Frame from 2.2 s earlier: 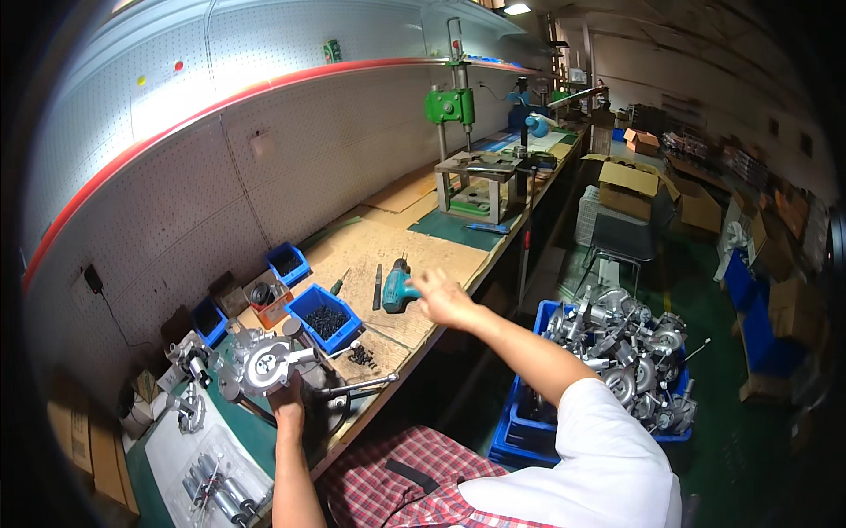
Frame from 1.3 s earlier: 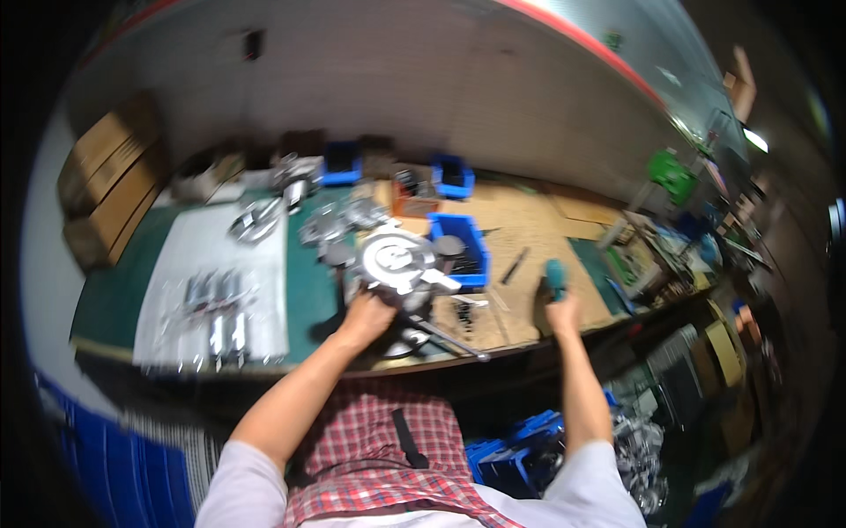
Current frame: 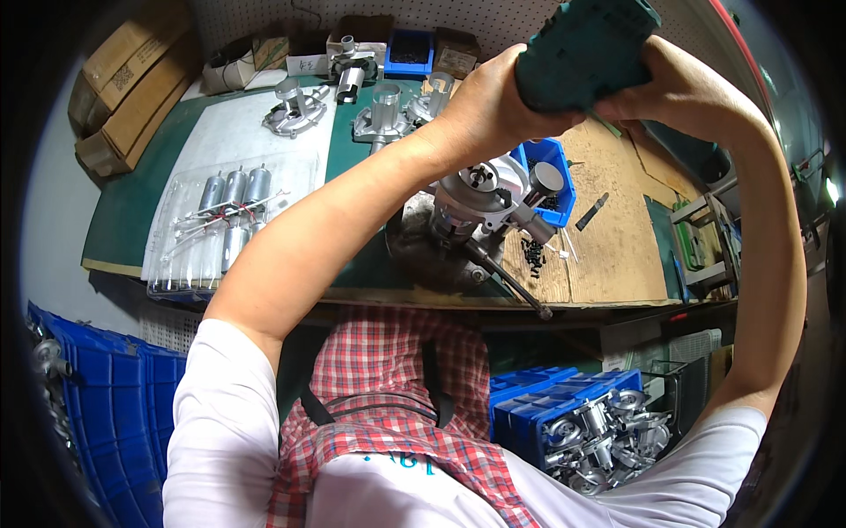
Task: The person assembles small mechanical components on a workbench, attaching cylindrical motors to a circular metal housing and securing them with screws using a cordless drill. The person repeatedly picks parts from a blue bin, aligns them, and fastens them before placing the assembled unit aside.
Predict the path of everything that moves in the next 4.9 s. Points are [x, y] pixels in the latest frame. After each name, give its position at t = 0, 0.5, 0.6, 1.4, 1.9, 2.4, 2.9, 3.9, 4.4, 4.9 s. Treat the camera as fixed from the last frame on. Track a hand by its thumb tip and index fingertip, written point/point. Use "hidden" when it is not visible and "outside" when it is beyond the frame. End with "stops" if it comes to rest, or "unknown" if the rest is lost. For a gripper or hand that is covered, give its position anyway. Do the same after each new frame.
teal cordless drill: [599, 63] [571, 57] [568, 54] [563, 50] [553, 49] [560, 57] [567, 65] [561, 72] [569, 62] [570, 65]
left hand: [569, 119]/[554, 77] [553, 119]/[536, 68] [554, 122]/[532, 65] [550, 110]/[520, 62] [549, 101]/[516, 59] [573, 66]/[551, 20] [569, 113]/[552, 57] [562, 128]/[538, 78] stops
right hand: [602, 113]/[599, 66] [598, 97]/[624, 46] [601, 94]/[626, 49] [593, 77]/[613, 38] [581, 72]/[601, 9] [589, 29]/outside [603, 85]/[623, 9] [595, 81]/[623, 25] [601, 75]/[621, 35] [598, 80]/[626, 40]

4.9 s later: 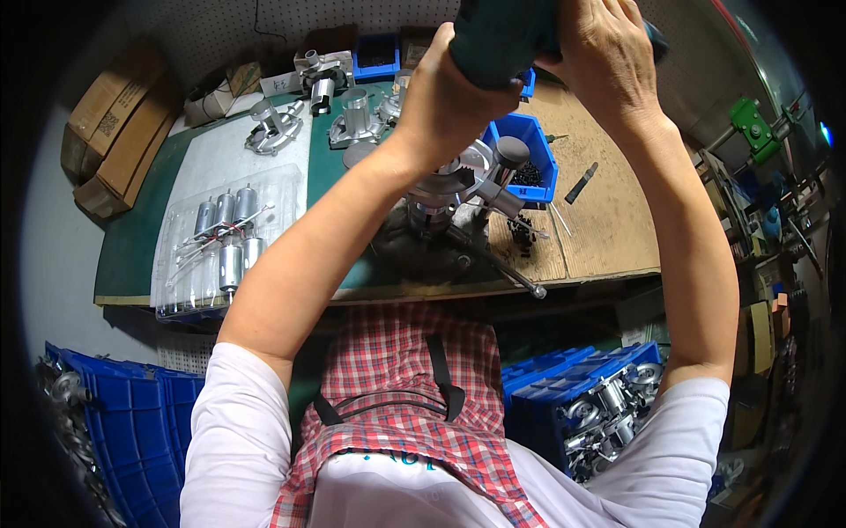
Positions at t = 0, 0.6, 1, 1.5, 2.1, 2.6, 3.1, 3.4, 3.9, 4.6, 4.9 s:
teal cordless drill: [513, 34] [515, 30] [505, 33] [490, 37] [498, 52] [466, 4] [518, 33] [512, 37] [503, 45] [506, 34] [577, 133]
left hand: [520, 93]/[482, 48] [516, 86]/[480, 45] [521, 41]/outside [499, 100]/[471, 49] [496, 112]/[466, 79] [464, 83]/[452, 67] [514, 100]/[495, 58] [520, 102]/[507, 99] [503, 104]/[477, 48] [502, 103]/[480, 61] outside
right hand: [545, 44]/outside [569, 48]/outside unknown

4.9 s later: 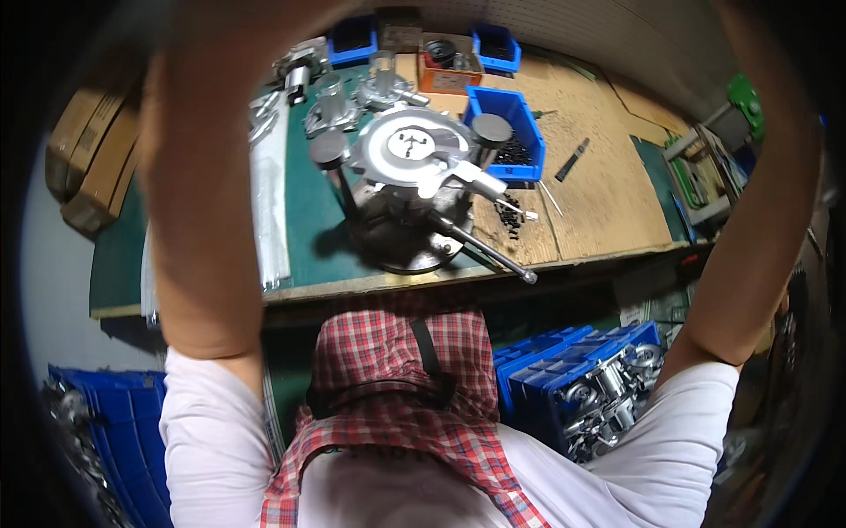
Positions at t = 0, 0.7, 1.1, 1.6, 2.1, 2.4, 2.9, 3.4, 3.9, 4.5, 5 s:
teal cordless drill: [549, 95] [599, 176] [602, 190] stops
round metal housing with motor: [412, 149] [412, 149] [399, 141] [410, 139] [409, 143] [426, 210] [560, 317] [599, 392] [614, 374] hidden hidden
metal fixture lever: [485, 248] [485, 248] [460, 236] [406, 272] [380, 269] [364, 267] [338, 263] stops
silver cylindrical motor: [208, 273] [208, 273] [208, 273] [208, 273] [208, 273] [208, 273] [208, 273] [208, 273] [208, 273] [210, 270] [186, 277]
right hand: [585, 26]/outside [601, 194]/[602, 155] [503, 246]/[510, 249] [402, 289]/[397, 297] [351, 321]/[355, 334] [435, 331]/[433, 327] [536, 345]/[563, 317] [593, 408]/[613, 393] [613, 396]/[610, 384] [553, 353]/[547, 338] [519, 353]/[511, 340]

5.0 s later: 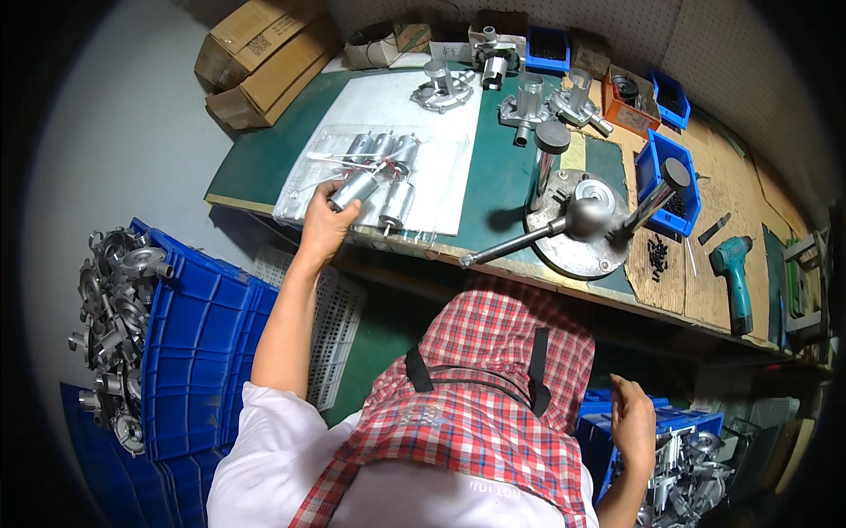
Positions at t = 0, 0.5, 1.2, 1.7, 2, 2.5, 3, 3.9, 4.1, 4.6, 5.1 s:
silver cylindrical motor: [354, 191] [426, 227] [595, 368] [600, 370] [582, 370] [494, 345] [475, 339] [518, 326] [513, 339] [502, 335] [497, 316]
round metal housing with spout: [526, 108] [526, 108] [530, 112] [479, 101] [428, 333] [467, 332] [472, 338] [516, 328] [510, 339] [496, 337] [489, 317]
left hand: [360, 202]/[344, 186] [382, 189]/[402, 201] [544, 95]/[512, 54] [487, 94]/[469, 53] [438, 322]/[417, 272] [493, 368]/[487, 301] [490, 371]/[484, 303] [508, 364]/[518, 316] [524, 362]/[527, 315] [521, 348]/[522, 307] [512, 317]/[508, 284]
right hand: [619, 393]/[617, 378] [510, 343]/[524, 290] [583, 379]/[605, 362] [592, 379]/[611, 361] [583, 370]/[596, 351] [488, 364]/[517, 325] [496, 361]/[499, 341] [535, 329]/[521, 319] [526, 339]/[512, 329] [516, 338]/[510, 325] [658, 279]/[663, 286]

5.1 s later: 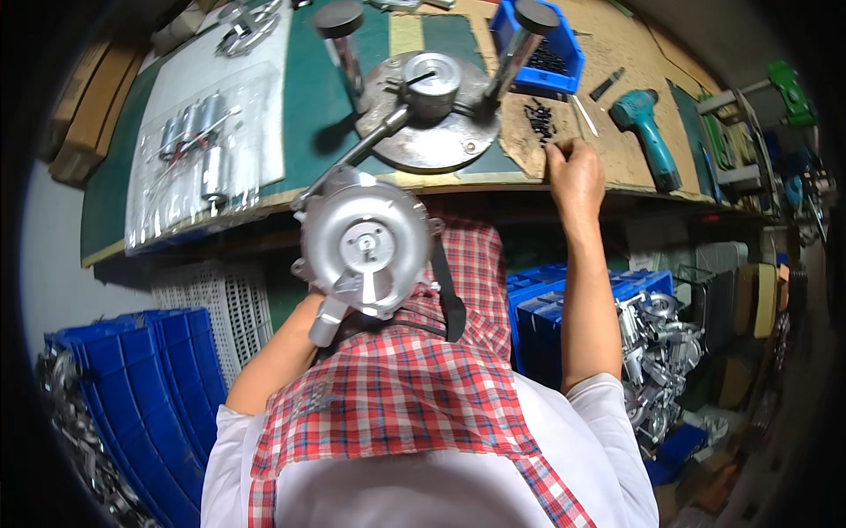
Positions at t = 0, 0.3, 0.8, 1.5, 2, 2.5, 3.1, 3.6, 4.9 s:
silver cylindrical motor: [368, 246] [396, 237] [406, 246] [404, 242] hidden hidden hidden hidden [342, 269]
round metal housing with spout: [366, 247] [393, 239] [401, 247] [403, 243] [398, 243] [399, 242] hidden hidden [339, 272]
small black screw: [546, 144] [496, 175] [414, 237] [416, 233] hidden hidden hidden hidden [348, 262]
small black screw: hidden hidden hidden [555, 131] [395, 246] hidden hidden hidden [333, 267]
small black screw: hidden hidden hidden hidden hidden hidden [542, 132] [399, 261] [346, 279]
left hand: [385, 240]/[370, 204] [404, 244]/[388, 206] [405, 257]/[394, 223] [410, 254]/[399, 220] [414, 260]/[398, 218] [414, 256]/[405, 226] unknown
right hand: [550, 146]/[560, 152] [507, 177]/[515, 174] [442, 258]/[426, 228] [564, 131]/[564, 125] [414, 251]/[417, 240] [409, 247]/[433, 233] [542, 137]/[559, 145] [412, 264]/[415, 256] [645, 138]/[665, 122]

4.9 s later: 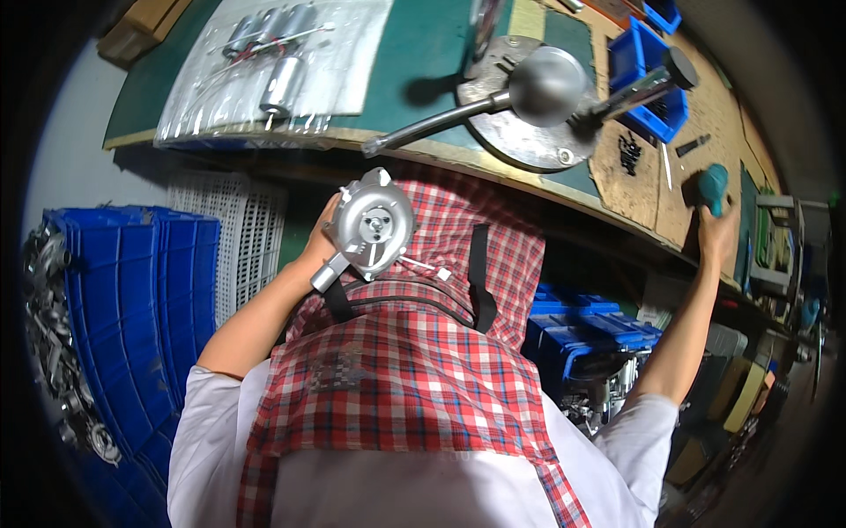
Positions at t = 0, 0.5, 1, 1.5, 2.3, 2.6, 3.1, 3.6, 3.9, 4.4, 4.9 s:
teal cordless drill: [714, 194] [536, 303] [512, 292] [514, 290] [506, 293] [516, 284] [511, 297] [502, 301] [511, 287] [512, 299] [504, 299]
small black screw: [369, 220] [368, 220] [369, 222] [378, 227] [382, 223] [382, 224] [383, 222] [386, 222] [385, 223] [381, 214] [385, 215]
left hand: [370, 229]/[364, 201] [371, 234]/[361, 197] [373, 236]/[366, 199] [377, 239]/[378, 204] [376, 231]/[374, 205] [377, 233]/[379, 205] [377, 235]/[379, 193] [376, 234]/[381, 197] [378, 234]/[381, 200] [374, 229]/[382, 191] [375, 229]/[384, 192]
right hand: [704, 204]/[726, 197] [515, 347]/[534, 304] [491, 332]/[493, 313] [493, 326]/[493, 308] [487, 326]/[492, 295] [492, 323]/[496, 302] [491, 337]/[491, 315] [488, 331]/[492, 293] [488, 320]/[487, 301] [490, 335]/[492, 315] [485, 338]/[491, 306]

